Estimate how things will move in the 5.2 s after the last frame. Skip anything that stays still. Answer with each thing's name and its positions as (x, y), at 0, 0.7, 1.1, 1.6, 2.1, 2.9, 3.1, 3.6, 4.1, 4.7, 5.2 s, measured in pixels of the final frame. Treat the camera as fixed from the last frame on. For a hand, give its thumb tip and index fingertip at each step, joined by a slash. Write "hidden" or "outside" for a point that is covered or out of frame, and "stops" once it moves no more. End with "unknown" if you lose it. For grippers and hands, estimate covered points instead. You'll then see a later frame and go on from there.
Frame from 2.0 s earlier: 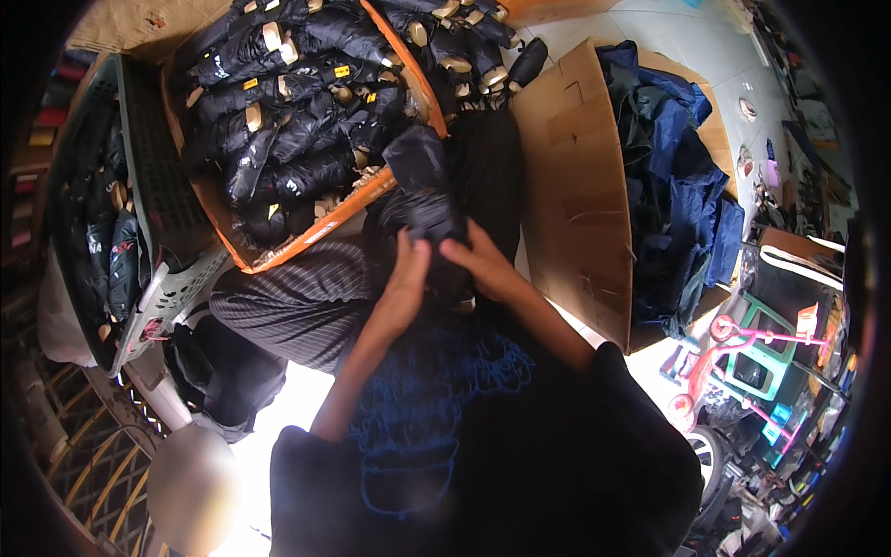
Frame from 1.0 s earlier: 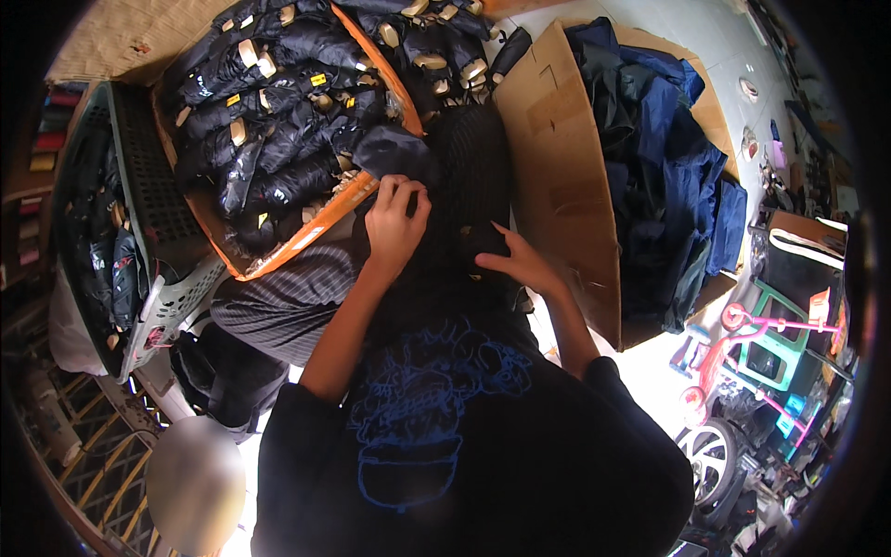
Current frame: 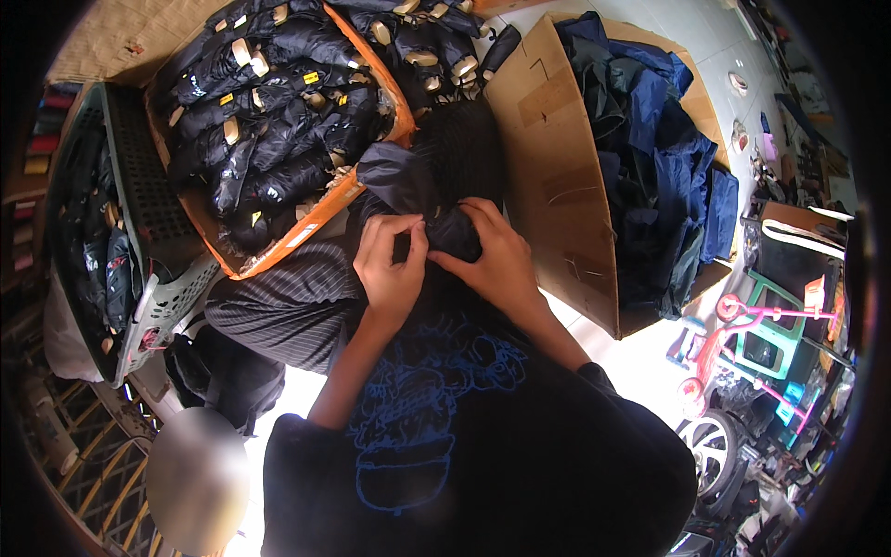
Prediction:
black folded umbrella with wooden handle: (454, 237) (445, 241) (438, 251) (443, 265) (455, 268) (486, 264) (489, 275) (465, 274) (461, 269) (447, 255) (426, 252)
dark gray fabric umbrella sleeve: (395, 178) (377, 197) (361, 209) (421, 182) (425, 182) (414, 214) (411, 224) (408, 231) (402, 201) (403, 180) (401, 189)
left hand: (416, 225)/(415, 219) (414, 240)/(413, 234) (411, 245)/(410, 243) (416, 247)/(415, 243) (429, 249)/(428, 244) (400, 231)/(399, 228) (418, 239)/(416, 235) (416, 236)/(413, 233) (428, 239)/(424, 236) (413, 232)/(410, 228) (397, 242)/(397, 240)
right hand: (438, 256)/(464, 205) (431, 256)/(451, 209) (424, 266)/(437, 224) (452, 279)/(458, 241) (474, 246)/(472, 225) (511, 234)/(477, 220) (516, 259)/(466, 240) (461, 266)/(449, 244) (461, 254)/(456, 245) (438, 230)/(443, 210) (437, 232)/(439, 212)

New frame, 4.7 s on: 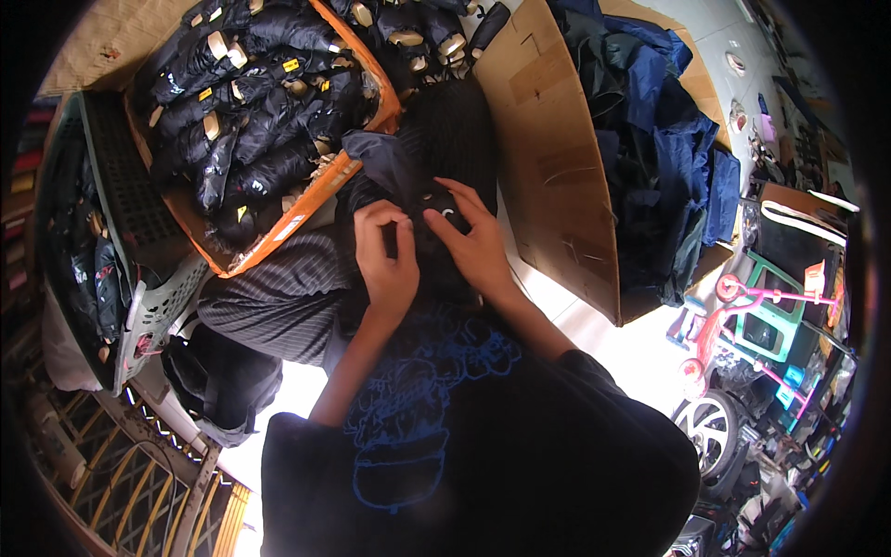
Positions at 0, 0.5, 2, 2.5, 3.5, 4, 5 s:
black folded umbrella with wooden handle: (440, 242) (418, 240) (433, 250) (429, 243) (410, 244) (412, 247) (417, 261)
dark gray fabric umbrella sleeve: (390, 167) (389, 176) (406, 161) (413, 160) (388, 170) (374, 184) (384, 204)
left hand: (403, 221)/(400, 217) (387, 231)/(387, 229) (421, 244)/(413, 242) (401, 223)/(401, 207) (380, 205)/(385, 185) (396, 213)/(416, 196) (431, 254)/(428, 236)
right hand: (429, 218)/(435, 196) (429, 219)/(430, 198) (418, 229)/(430, 194) (416, 233)/(426, 195) (413, 234)/(423, 221) (418, 237)/(415, 214) (437, 263)/(444, 244)

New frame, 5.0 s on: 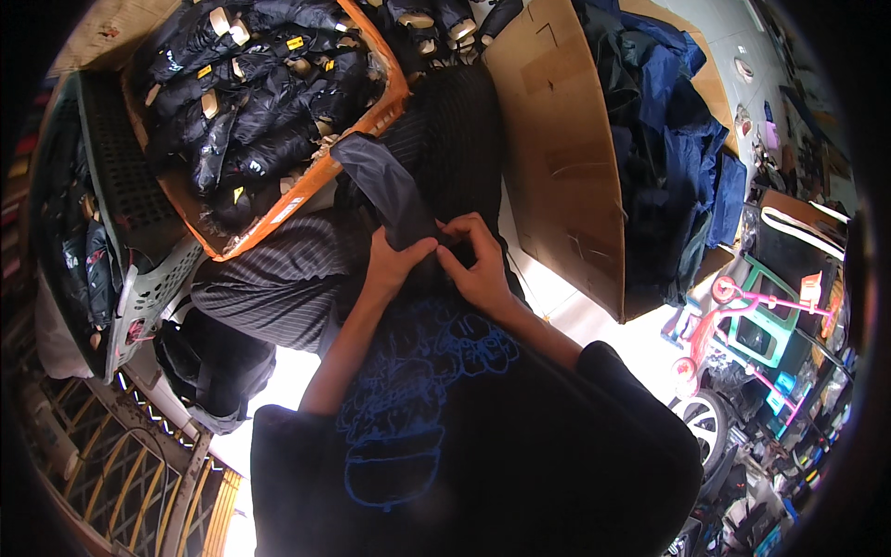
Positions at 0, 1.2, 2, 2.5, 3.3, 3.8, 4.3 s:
black folded umbrella with wooden handle: (418, 248) (368, 233) (379, 232) (364, 224) (352, 218) (343, 219) (332, 210)
dark gray fabric umbrella sleeve: (386, 188) (289, 147) (312, 156) (280, 151) (261, 151) (248, 156) (243, 156)
left hand: (433, 241)/(430, 222) (329, 183)/(347, 165) (378, 218)/(377, 178) (335, 179)/(343, 165) (308, 216)/(322, 159) (334, 213)/(332, 158) (330, 204)/(328, 147)
right hand: (439, 250)/(447, 231) (377, 204)/(353, 194) (387, 226)/(384, 199) (362, 242)/(367, 177) (351, 263)/(359, 193) (356, 269)/(344, 204) (352, 264)/(333, 205)

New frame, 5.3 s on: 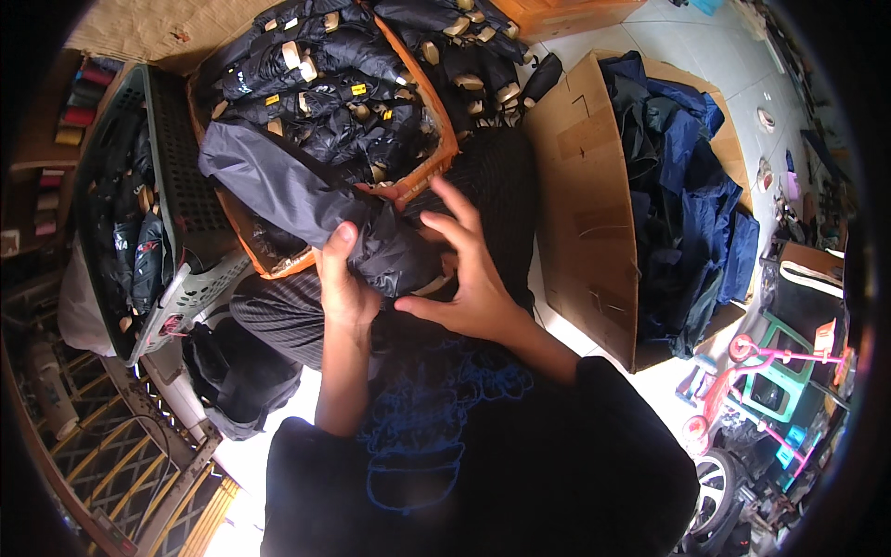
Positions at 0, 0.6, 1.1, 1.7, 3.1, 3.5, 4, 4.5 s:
black folded umbrella with wooden handle: (373, 244) (359, 237) (356, 230) (342, 245) (348, 216) (368, 224) (340, 225) (359, 232)
dark gray fabric umbrella sleeve: (290, 188) (296, 197) (311, 200) (290, 193) (320, 193) (355, 215) (309, 218) (343, 228)
left hand: (347, 229)/(371, 187) (374, 249)/(362, 191) (362, 216)/(362, 198) (341, 243)/(343, 183) (410, 232)/(382, 195) (443, 254)/(424, 227) (367, 240)/(367, 196) (403, 241)/(387, 206)
right hand: (405, 301)/(419, 219) (404, 290)/(395, 227) (396, 285)/(368, 248) (371, 259)/(365, 237) (422, 232)/(410, 228) (454, 218)/(421, 220) (443, 192)/(397, 197) (457, 225)/(444, 213)

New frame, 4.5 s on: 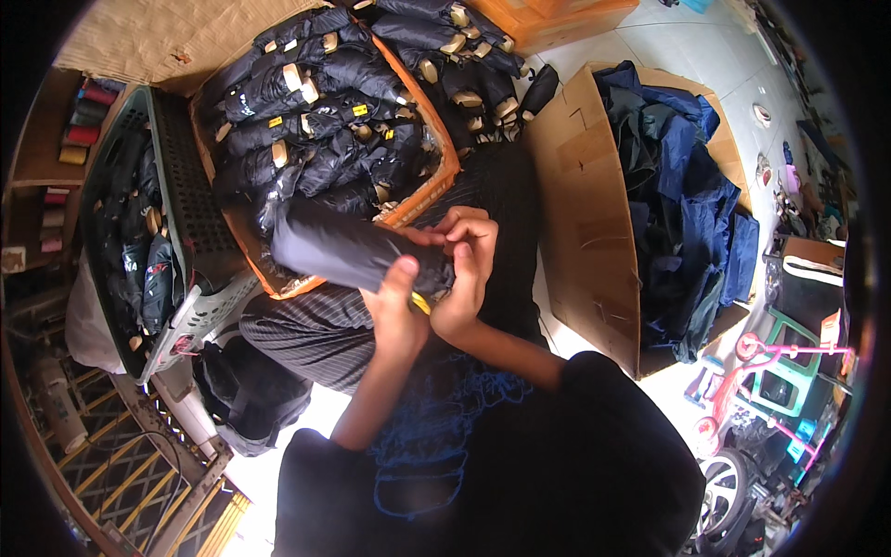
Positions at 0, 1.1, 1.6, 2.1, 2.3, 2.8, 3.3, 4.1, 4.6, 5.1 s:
black folded umbrella with wooden handle: (366, 255) (497, 27) (475, 11) (469, 4) stops
dark gray fabric umbrella sleeve: (351, 251) (494, 22) (471, 8) (466, 3) stops
folded umbrella in dark sleeve: (278, 195) (278, 195) (278, 195) (276, 197) (278, 198) (309, 172) (345, 199) (343, 213) (413, 159) (442, 3)
clear plastic wrapper: (278, 195) (278, 195) (278, 195) (275, 198) (275, 200) (299, 177) (319, 210) (306, 230) (262, 232) (306, 214)
left hand: (409, 261)/(393, 226) (358, 214)/(354, 215) (359, 214)/(354, 219) (318, 219)/(316, 211) (286, 228)/(270, 211) (300, 216)/(270, 194) (333, 233)/(299, 202) (276, 243)/(280, 241) (219, 269)/(223, 265) (270, 241)/(268, 244)
right hand: (461, 244)/(448, 232) (494, 47)/(518, 32) (501, 42)/(517, 17) (372, 525)/(340, 540) (412, 481)/(388, 513) (408, 245)/(398, 248) (379, 190)/(383, 177) (420, 169)/(393, 178) (475, 149)/(449, 151) (483, 19)/(493, 1)

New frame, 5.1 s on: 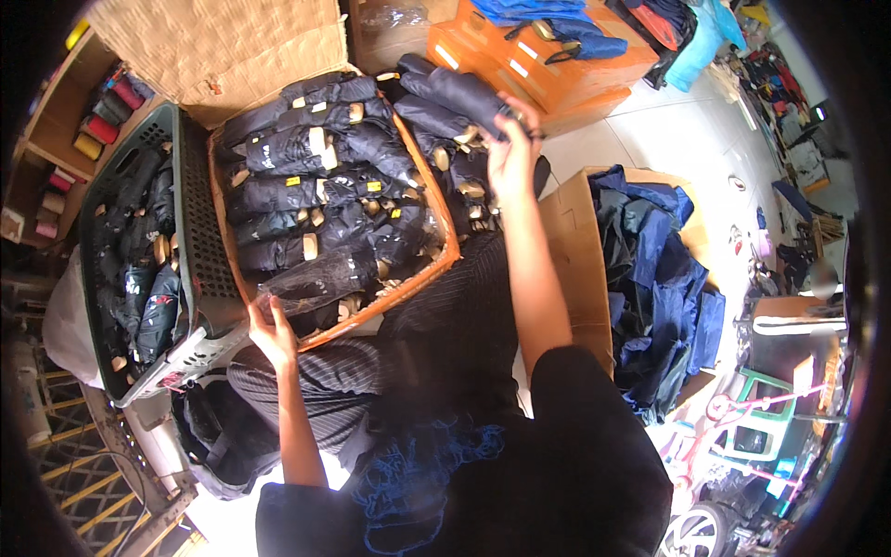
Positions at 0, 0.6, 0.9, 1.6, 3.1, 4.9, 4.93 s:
folded umbrella in dark sleeve: (466, 97) (476, 89) (482, 85) (430, 84) stops
dark green folded umbrella: (270, 224) (270, 224) (270, 224) (270, 224) (270, 224) (116, 270) (119, 269)
left hand: (271, 296)/(268, 298) (270, 300)/(266, 303) (272, 298)/(268, 303) (262, 309)/(264, 305) (261, 403)/(249, 399) (123, 283)/(99, 284) (122, 284)/(102, 285)
right hand: (500, 120)/(511, 102) (490, 103)/(503, 93) (492, 103)/(505, 92) (386, 201)/(384, 191) (308, 264)/(296, 234) (377, 250)/(379, 241) (378, 250)/(380, 241)

